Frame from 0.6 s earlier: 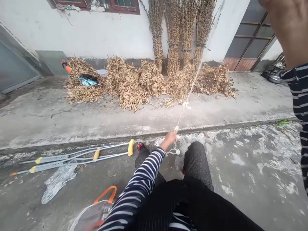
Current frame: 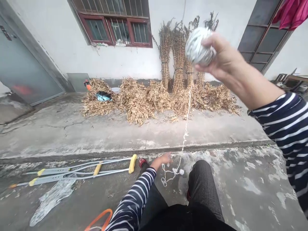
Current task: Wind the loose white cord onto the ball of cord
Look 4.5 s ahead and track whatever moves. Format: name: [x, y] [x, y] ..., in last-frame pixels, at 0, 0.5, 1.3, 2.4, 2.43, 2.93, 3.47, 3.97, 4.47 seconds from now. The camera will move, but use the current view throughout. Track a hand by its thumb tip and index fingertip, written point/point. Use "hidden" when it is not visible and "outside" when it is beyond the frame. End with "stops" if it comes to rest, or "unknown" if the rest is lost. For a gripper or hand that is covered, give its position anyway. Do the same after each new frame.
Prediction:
ball of white cord: [200, 47] [225, 20] [186, 90] [178, 112] [179, 112] [189, 123] [199, 119] [185, 127] [187, 118]
right hand: [201, 45]/[198, 34] [224, 24]/[223, 12] [188, 87]/[181, 82] [179, 113]/[177, 104] [179, 113]/[177, 104] [192, 125]/[189, 114] [200, 124]/[203, 110] [186, 130]/[189, 121] [183, 122]/[188, 112]

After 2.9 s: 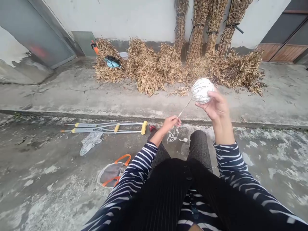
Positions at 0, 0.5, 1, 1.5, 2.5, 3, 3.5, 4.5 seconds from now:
ball of white cord: [203, 90] [216, 86] [196, 96] [200, 87] [186, 113] [213, 86] [213, 113] [206, 101]
left hand: [182, 118]/[180, 122] [173, 133]/[173, 134] [195, 102]/[196, 103] [185, 123]/[183, 127] [179, 105]/[177, 112] [167, 107]/[166, 110] unknown
right hand: [205, 93]/[204, 81] [216, 91]/[223, 76] [197, 99]/[202, 90] [195, 91]/[203, 81] [184, 120]/[183, 109] [210, 98]/[208, 84] [214, 115]/[207, 109] [203, 108]/[201, 98]

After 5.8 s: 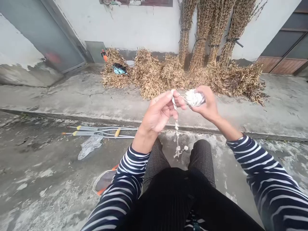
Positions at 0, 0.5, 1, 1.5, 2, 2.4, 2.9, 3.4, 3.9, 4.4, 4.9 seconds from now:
ball of white cord: [194, 98] [194, 118] [197, 112] [196, 110] [189, 125] [188, 130] [193, 126] [193, 127] [189, 128] [195, 120] [201, 111]
left hand: [175, 91]/[179, 96] [170, 105]/[170, 110] [186, 123]/[186, 117] [187, 130]/[185, 135] [182, 102]/[183, 106] [180, 114]/[175, 113] [188, 123]/[189, 121] [178, 120]/[176, 125] [181, 118]/[178, 123] [187, 115]/[187, 117] [185, 120]/[184, 123]
right hand: [190, 105]/[194, 95] [191, 123]/[192, 113] [193, 117]/[195, 106] [195, 117]/[193, 107] [188, 131]/[185, 120] [190, 135]/[190, 122] [195, 126]/[192, 119] [193, 128]/[193, 120] [191, 135]/[187, 121] [200, 116]/[190, 111] [205, 109]/[199, 101]

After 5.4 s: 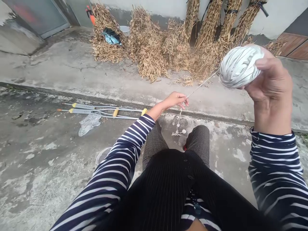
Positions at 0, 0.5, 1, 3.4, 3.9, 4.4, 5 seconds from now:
ball of white cord: [240, 66] [264, 31] [217, 65] outside outside [307, 52] [229, 78]
left hand: [190, 100]/[187, 104] [191, 107]/[189, 109] [180, 109]/[181, 104] outside outside [181, 94]/[179, 97] [183, 105]/[185, 102]
right hand: [253, 63]/[243, 53] [289, 23]/[279, 14] [227, 57]/[215, 51] outside outside outside [237, 79]/[236, 67]

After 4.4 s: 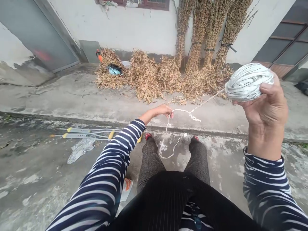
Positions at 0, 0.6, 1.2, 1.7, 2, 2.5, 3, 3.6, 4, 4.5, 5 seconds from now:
ball of white cord: [249, 83] [207, 100] [210, 103] [227, 100] [240, 95] [195, 108] [205, 104] [209, 104] [201, 101] [182, 105] [194, 108]
left hand: [174, 113]/[172, 116] [177, 123]/[179, 120] [182, 128]/[183, 132] [169, 126]/[168, 127] [170, 128]/[170, 129] [194, 117]/[194, 109] [183, 128]/[182, 133] [167, 130]/[165, 132] [168, 130]/[168, 131] [185, 117]/[186, 114] [179, 140]/[178, 145]
right hand: [256, 90]/[257, 73] [211, 101]/[211, 92] [213, 103]/[214, 96] [236, 101]/[236, 90] [246, 100]/[256, 82] [199, 108]/[196, 101] [209, 103]/[207, 98] [215, 107]/[216, 97] [206, 105]/[205, 94] [182, 109]/[186, 103] [191, 112]/[197, 104]

